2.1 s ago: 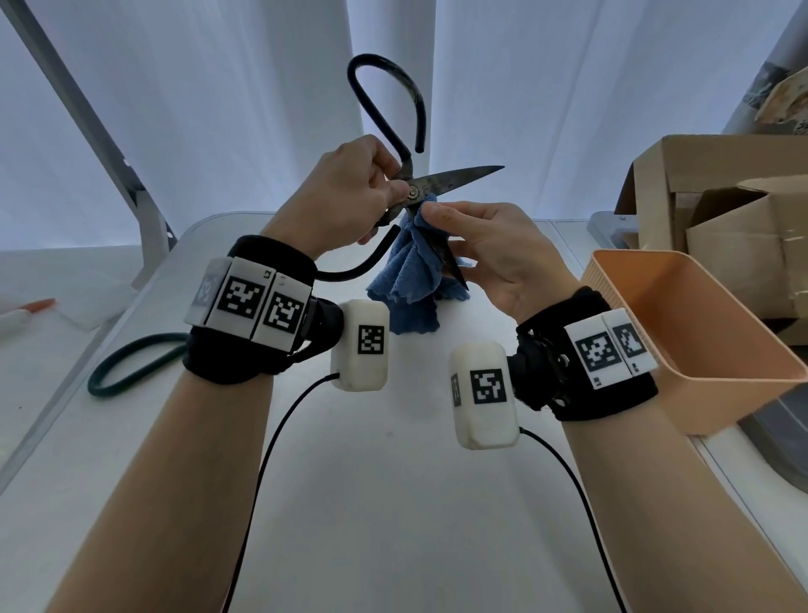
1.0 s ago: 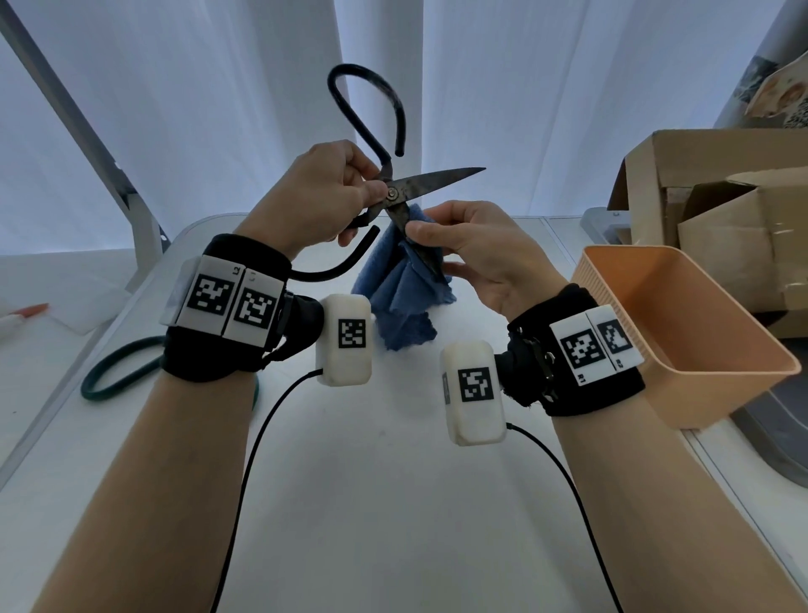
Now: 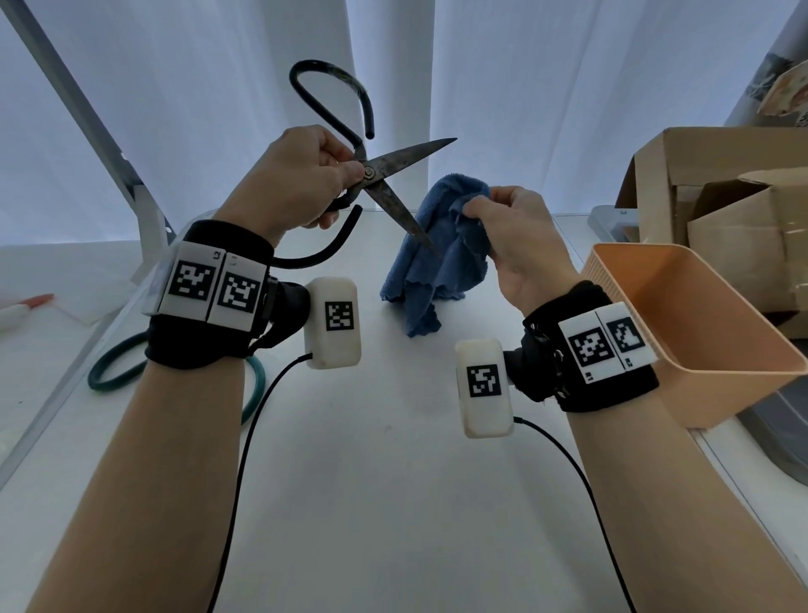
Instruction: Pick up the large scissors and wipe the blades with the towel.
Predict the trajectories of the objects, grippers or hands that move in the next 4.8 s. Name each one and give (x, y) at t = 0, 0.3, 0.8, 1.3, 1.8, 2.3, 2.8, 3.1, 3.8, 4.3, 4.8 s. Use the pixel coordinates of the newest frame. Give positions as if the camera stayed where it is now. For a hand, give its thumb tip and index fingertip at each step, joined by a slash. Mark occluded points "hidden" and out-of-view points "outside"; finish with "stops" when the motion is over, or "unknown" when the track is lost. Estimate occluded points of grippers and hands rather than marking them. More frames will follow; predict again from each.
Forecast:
large black scissors: (370, 173) (371, 173) (372, 173) (389, 181) (407, 185) (421, 190) (422, 193) (422, 188) (430, 189) (437, 192) (431, 184)
blue towel: (438, 250) (436, 250) (453, 232) (413, 250) (420, 255) (424, 255) (428, 252) (427, 249) (433, 251) stops
left hand: (359, 161)/(353, 162) (360, 162)/(353, 162) (361, 161)/(355, 162) (378, 169)/(371, 172) (397, 174)/(389, 170) (412, 176)/(403, 174) (414, 180)/(405, 177) (417, 176)/(407, 171) (428, 184)/(418, 176) (435, 186)/(425, 178) (428, 178)/(418, 169)
right hand: (462, 203)/(469, 193) (468, 186)/(457, 186) (471, 188)/(498, 153) (470, 175)/(442, 174) (422, 202)/(447, 192) (432, 213)/(440, 185) (430, 218)/(430, 194) (422, 205)/(428, 195) (440, 203)/(433, 191) (449, 198)/(435, 198) (437, 203)/(436, 189)

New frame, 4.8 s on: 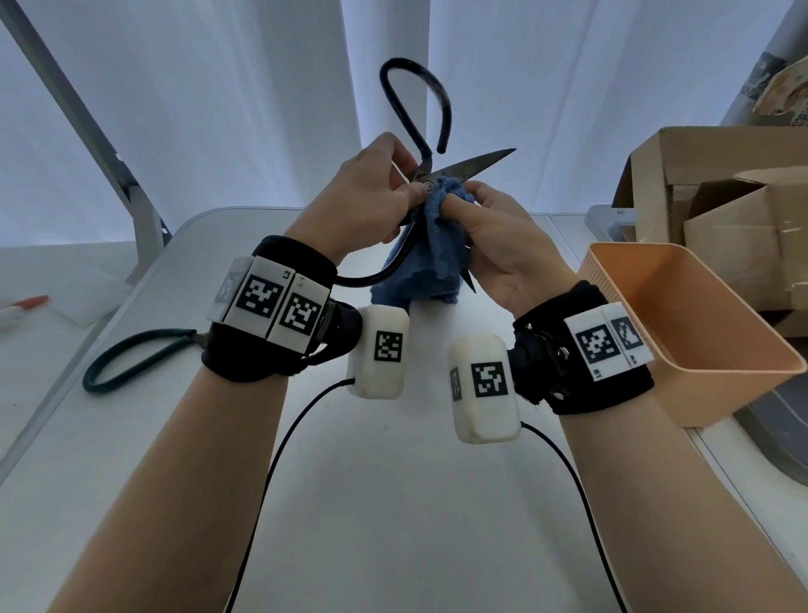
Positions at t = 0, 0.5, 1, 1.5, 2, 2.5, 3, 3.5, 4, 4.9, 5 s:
large black scissors: (427, 185) (412, 180) (414, 189) (411, 189) (410, 187) (415, 183) (413, 188) (409, 185) (416, 186) (408, 183) (408, 184)
blue towel: (429, 253) (429, 257) (425, 259) stops
left hand: (424, 178)/(414, 169) (407, 170)/(400, 161) (409, 181)/(404, 172) (407, 180)/(401, 170) (406, 179)/(400, 169) (408, 177)/(402, 169) (407, 180)/(401, 170) (405, 177)/(398, 169) (412, 180)/(403, 170) (403, 175)/(395, 168) (402, 176)/(394, 168)
right hand: (433, 203)/(432, 189) (426, 204)/(437, 192) (422, 218)/(430, 195) (424, 231)/(417, 193) (419, 230)/(416, 198) (413, 216)/(417, 201) (417, 227)/(413, 203) (416, 229)/(413, 203) (418, 225)/(417, 202) (422, 213)/(415, 202) (423, 211)/(413, 202)

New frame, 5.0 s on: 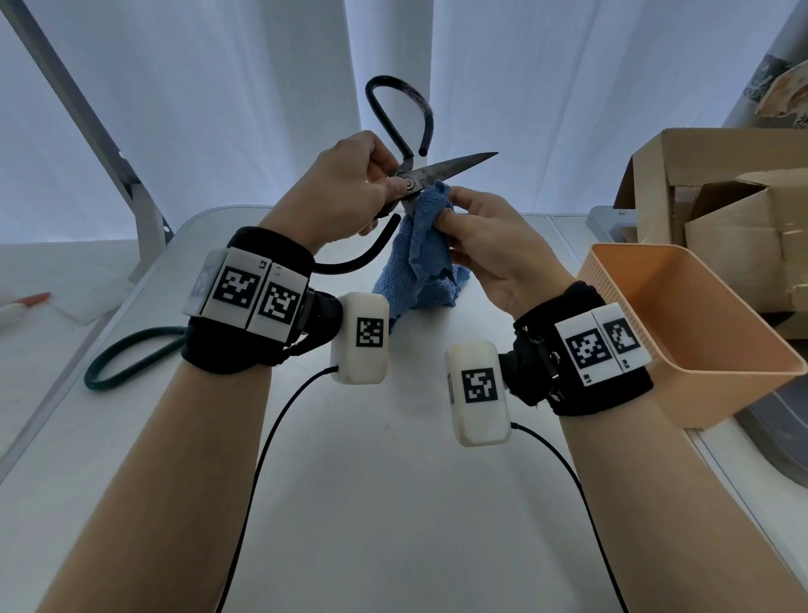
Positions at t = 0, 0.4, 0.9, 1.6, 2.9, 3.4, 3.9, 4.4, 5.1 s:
large black scissors: (410, 183) (408, 182) (409, 184) (404, 185) (399, 180) (398, 182) (387, 178) (395, 174) (393, 171)
left hand: (405, 175)/(396, 167) (403, 174)/(394, 167) (403, 174)/(395, 167) (400, 175)/(389, 167) (396, 169)/(384, 163) (395, 173)/(384, 167) (384, 168)/(373, 162) (391, 166)/(380, 158) (388, 163)/(380, 156)
right hand: (425, 210)/(415, 202) (420, 217)/(411, 206) (415, 227)/(409, 208) (416, 220)/(404, 212) (410, 217)/(398, 211) (427, 221)/(406, 209) (472, 235)/(436, 183) (410, 211)/(415, 200) (415, 223)/(417, 199)

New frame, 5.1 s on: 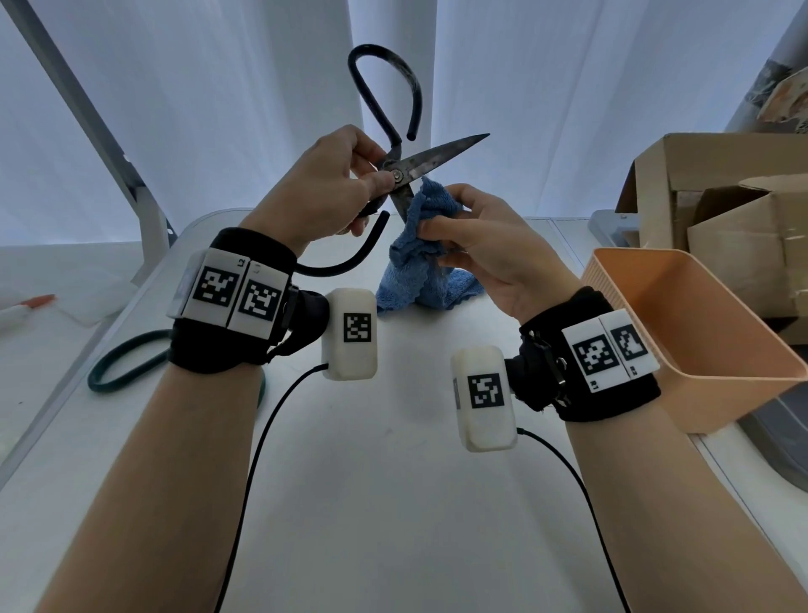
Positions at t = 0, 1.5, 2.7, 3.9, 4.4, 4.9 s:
large black scissors: (396, 176) (402, 174) (425, 189) (327, 155) (405, 219) (399, 221)
blue towel: (423, 255) (423, 261) (431, 252) (447, 256) (454, 252) (454, 264)
left hand: (391, 168)/(384, 160) (393, 173)/(391, 161) (417, 188)/(413, 178) (320, 150)/(312, 140) (401, 211)/(404, 197) (394, 215)/(399, 200)
right hand: (418, 228)/(420, 203) (415, 236)/(416, 212) (430, 208)/(440, 185) (469, 203)/(477, 192) (432, 208)/(474, 169) (424, 218)/(456, 191)

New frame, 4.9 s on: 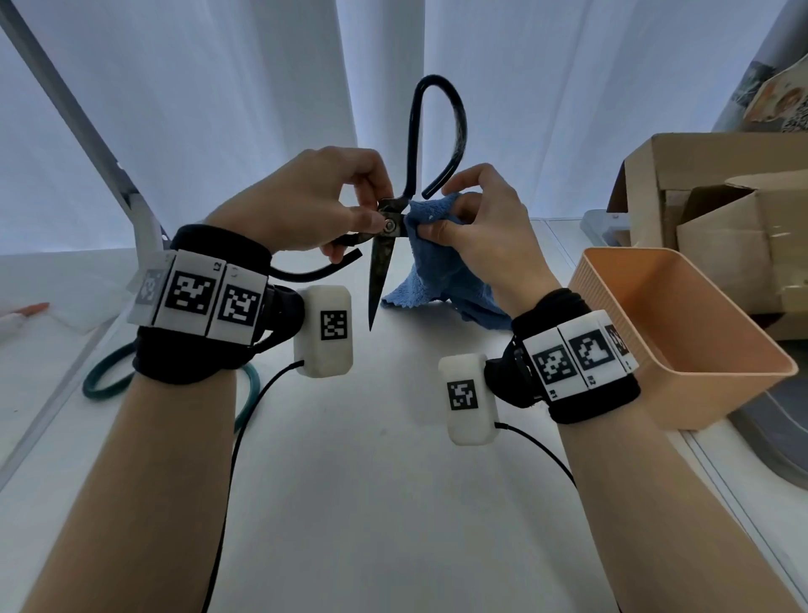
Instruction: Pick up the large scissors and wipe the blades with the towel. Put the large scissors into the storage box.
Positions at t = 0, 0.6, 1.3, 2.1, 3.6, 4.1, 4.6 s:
large black scissors: (390, 224) (363, 207) (321, 127) (341, 143) (450, 151) (620, 205) (694, 242)
blue towel: (444, 265) (462, 263) (439, 262) (432, 309) stops
left hand: (385, 218)/(390, 204) (357, 204)/(359, 191) (311, 126)/(301, 114) (333, 142)/(332, 139) (448, 258)/(454, 286) (600, 236)/(588, 210) (674, 255)/(654, 285)
right hand: (415, 221)/(446, 194) (462, 192)/(482, 178) (467, 206)/(456, 193) (388, 216)/(375, 253) (508, 194)/(503, 206) (712, 210)/(707, 179) outside/(761, 229)

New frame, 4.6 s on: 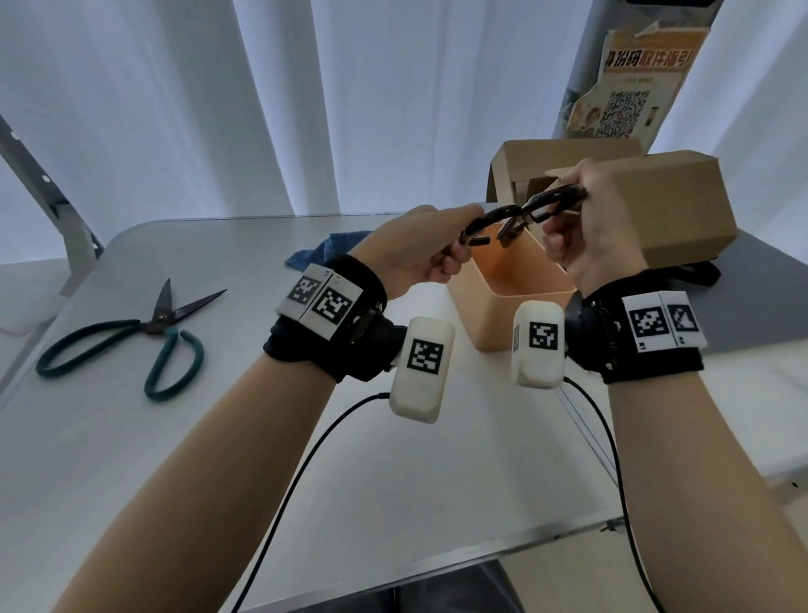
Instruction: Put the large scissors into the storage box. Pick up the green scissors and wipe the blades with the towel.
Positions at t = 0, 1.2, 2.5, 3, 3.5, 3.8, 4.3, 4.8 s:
large black scissors: (521, 215) (482, 236) (502, 243) stops
green-handled scissors: (154, 330) (154, 330) (154, 330) (154, 330) (156, 330) (186, 322) (235, 260) (324, 218)
orange storage box: (508, 286) (468, 243) stops
left hand: (478, 215)/(472, 236) (459, 228)/(453, 243) (359, 207)/(362, 214) (160, 249)/(168, 255) (159, 296)/(168, 295) (187, 293)/(187, 296) (237, 250)/(228, 237) (319, 217)/(320, 230)
right hand: (562, 181)/(538, 199) (493, 210)/(488, 216) (451, 169)/(454, 167) (211, 308)/(212, 316) (214, 349)/(223, 339) (233, 327)/(247, 327) (287, 248)/(272, 260) (370, 226)/(357, 235)

